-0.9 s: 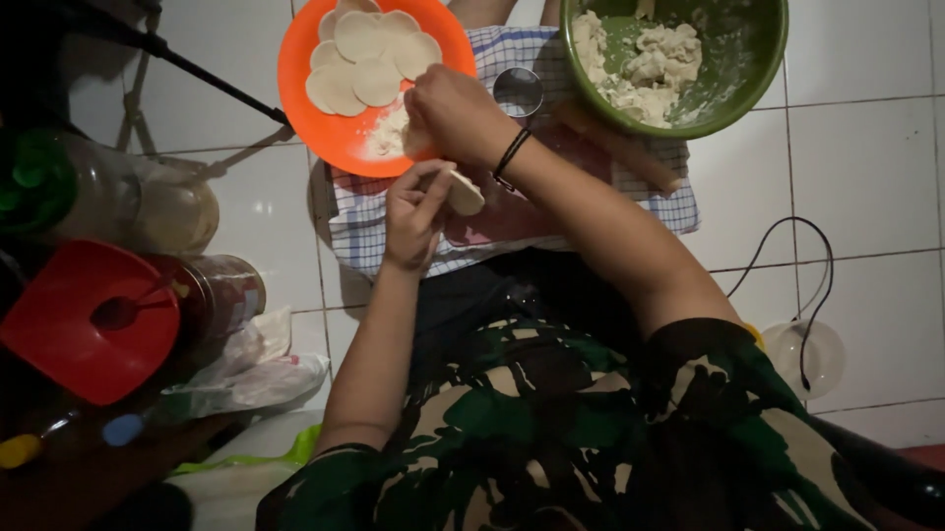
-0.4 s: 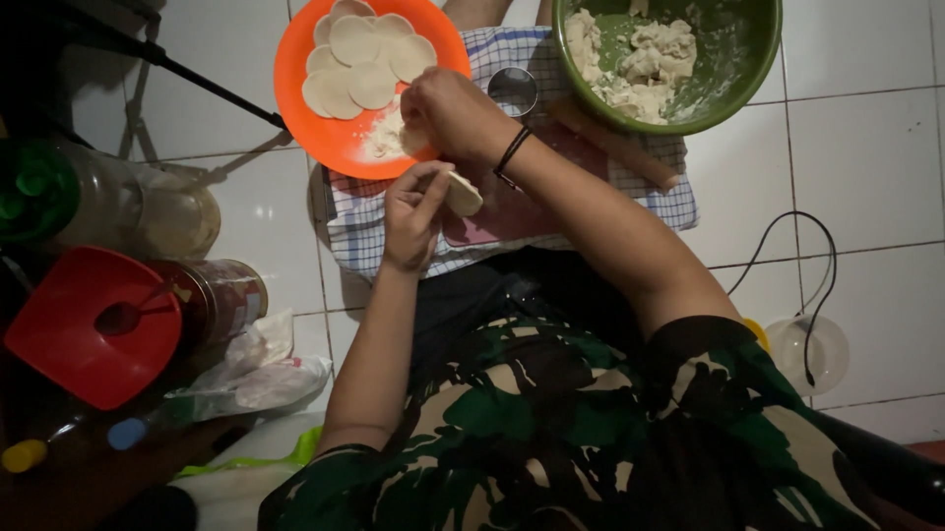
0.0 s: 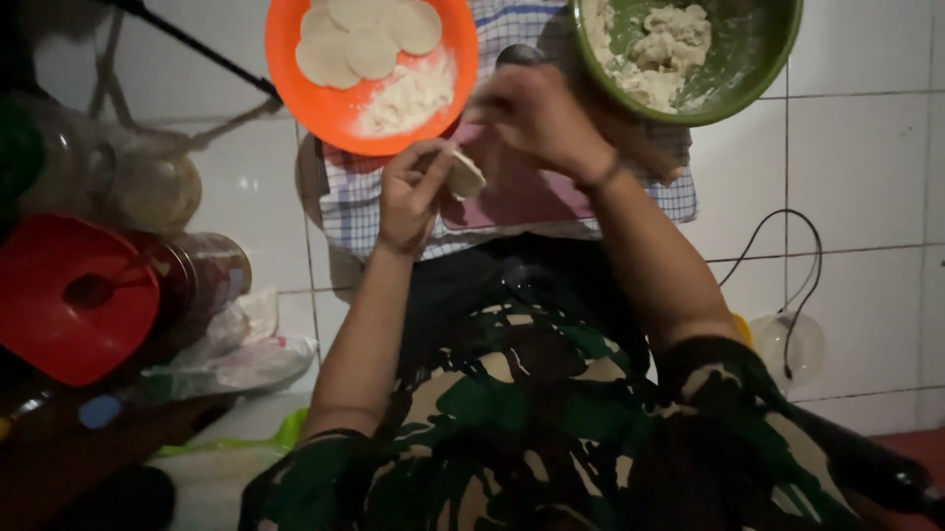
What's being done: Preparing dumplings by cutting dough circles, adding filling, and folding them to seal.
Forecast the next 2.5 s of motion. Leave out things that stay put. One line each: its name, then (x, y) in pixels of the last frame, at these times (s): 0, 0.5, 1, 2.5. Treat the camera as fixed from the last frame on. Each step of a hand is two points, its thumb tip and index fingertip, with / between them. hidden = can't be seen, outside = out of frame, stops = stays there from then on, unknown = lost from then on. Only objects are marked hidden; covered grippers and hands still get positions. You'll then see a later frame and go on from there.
right hand: (475, 119)/(474, 103) (547, 160)/(539, 150) (527, 163)/(518, 149) (429, 90)/(423, 91)

